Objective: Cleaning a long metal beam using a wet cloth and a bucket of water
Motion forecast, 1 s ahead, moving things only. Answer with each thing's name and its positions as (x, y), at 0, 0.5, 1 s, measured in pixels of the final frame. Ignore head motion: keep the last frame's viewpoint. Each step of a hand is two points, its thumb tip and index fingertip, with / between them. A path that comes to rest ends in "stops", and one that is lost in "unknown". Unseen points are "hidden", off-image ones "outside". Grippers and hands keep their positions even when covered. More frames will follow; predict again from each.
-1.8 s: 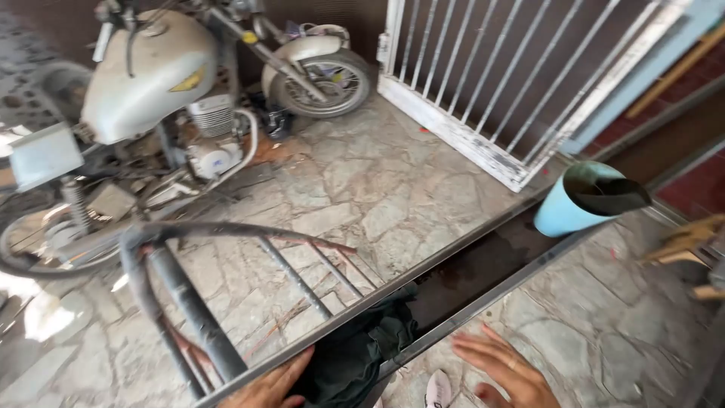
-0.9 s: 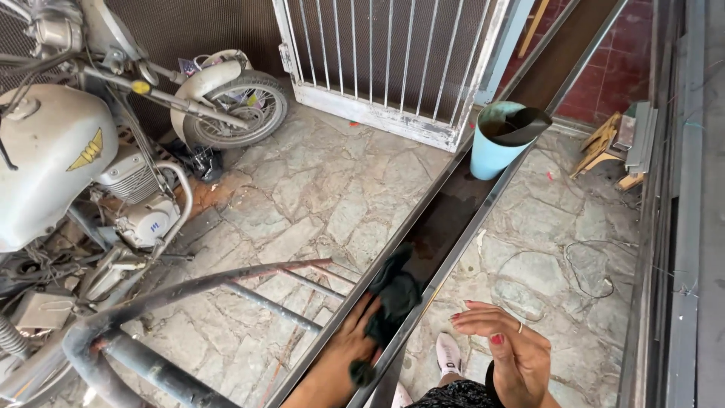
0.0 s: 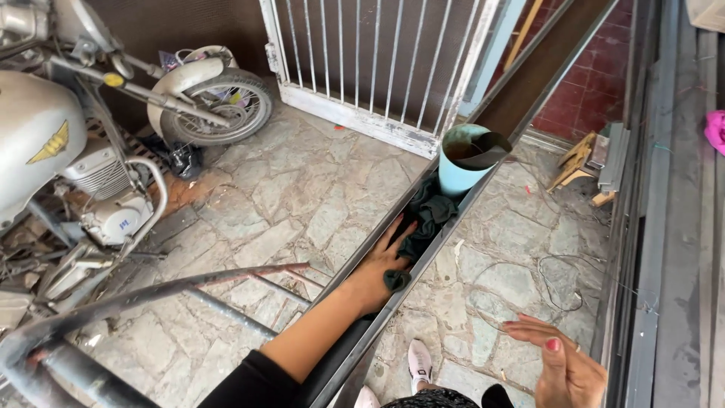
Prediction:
dark green cloth: (424, 218) (309, 352) (314, 347)
left hand: (405, 271)/(402, 281) outside/(300, 385) outside/(295, 387)
right hand: (551, 334)/(513, 336) (490, 341)/(458, 342) (491, 343)/(459, 351)

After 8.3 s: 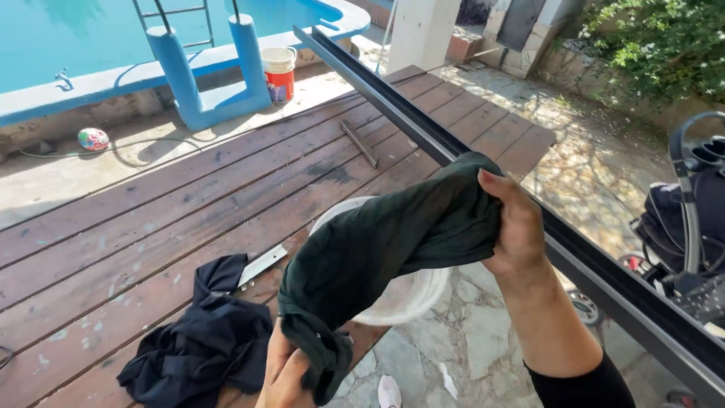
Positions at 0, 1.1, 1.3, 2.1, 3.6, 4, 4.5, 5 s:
dark green cloth: (379, 238) (365, 229) (360, 235) (365, 240) (372, 244) (365, 254) (364, 255) (369, 242)
left hand: (328, 321)/(339, 288) (349, 207)/(344, 207) (356, 235)/(350, 242) (332, 221)/(334, 234) (344, 227)/(340, 235) (357, 246)/(347, 243) (356, 246)/(345, 245) (345, 231)/(342, 233)
right hand: (480, 179)/(457, 183) (383, 200)/(380, 195) (365, 241)/(364, 235) (390, 229)/(391, 224) (378, 223)/(374, 220) (364, 247)/(365, 236) (362, 242)/(366, 236) (382, 217)/(383, 223)

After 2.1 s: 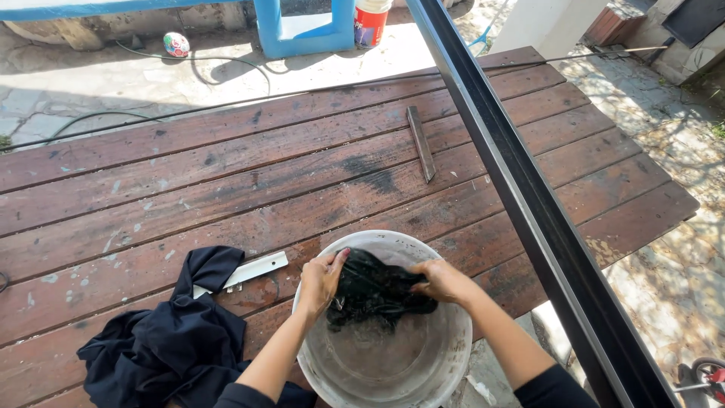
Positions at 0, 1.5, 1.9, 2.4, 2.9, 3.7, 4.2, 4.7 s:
dark green cloth: (376, 290) (385, 292) (375, 295) (375, 292) (382, 289) (373, 296) (386, 279) (432, 276)
left hand: (345, 254)/(344, 267) (359, 263)/(352, 268) (369, 283)/(360, 275) (369, 281)/(358, 271) (359, 266)/(356, 264) (354, 292)/(359, 268) (371, 266)/(369, 249) (417, 240)/(401, 212)
right hand: (409, 288)/(414, 281) (401, 268)/(399, 260) (377, 284)/(384, 271) (378, 275)/(386, 268) (407, 266)/(407, 270) (388, 282)/(396, 270) (415, 261)/(413, 256) (471, 217)/(459, 215)

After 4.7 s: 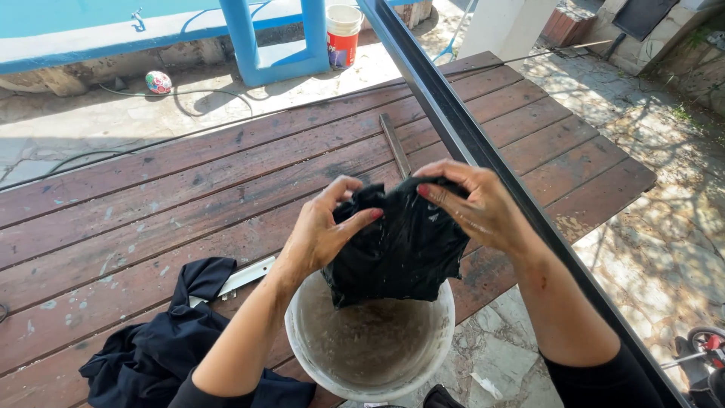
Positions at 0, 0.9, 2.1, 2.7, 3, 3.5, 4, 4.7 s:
dark green cloth: (394, 244) (369, 303) (367, 303) (393, 245) (422, 192) (383, 263) (375, 276) (354, 276)
left hand: (379, 214)/(364, 193) (361, 291)/(352, 267) (361, 284)/(343, 273) (384, 215)/(359, 180) (412, 264)/(400, 251) (376, 265)/(377, 231) (371, 288)/(356, 240) (339, 271)/(388, 271)
right hand: (420, 186)/(410, 186) (376, 292)/(370, 276) (377, 285)/(372, 275) (391, 210)/(388, 200) (426, 165)/(422, 147) (380, 303)/(402, 248) (390, 273)/(365, 246) (364, 307)/(353, 296)

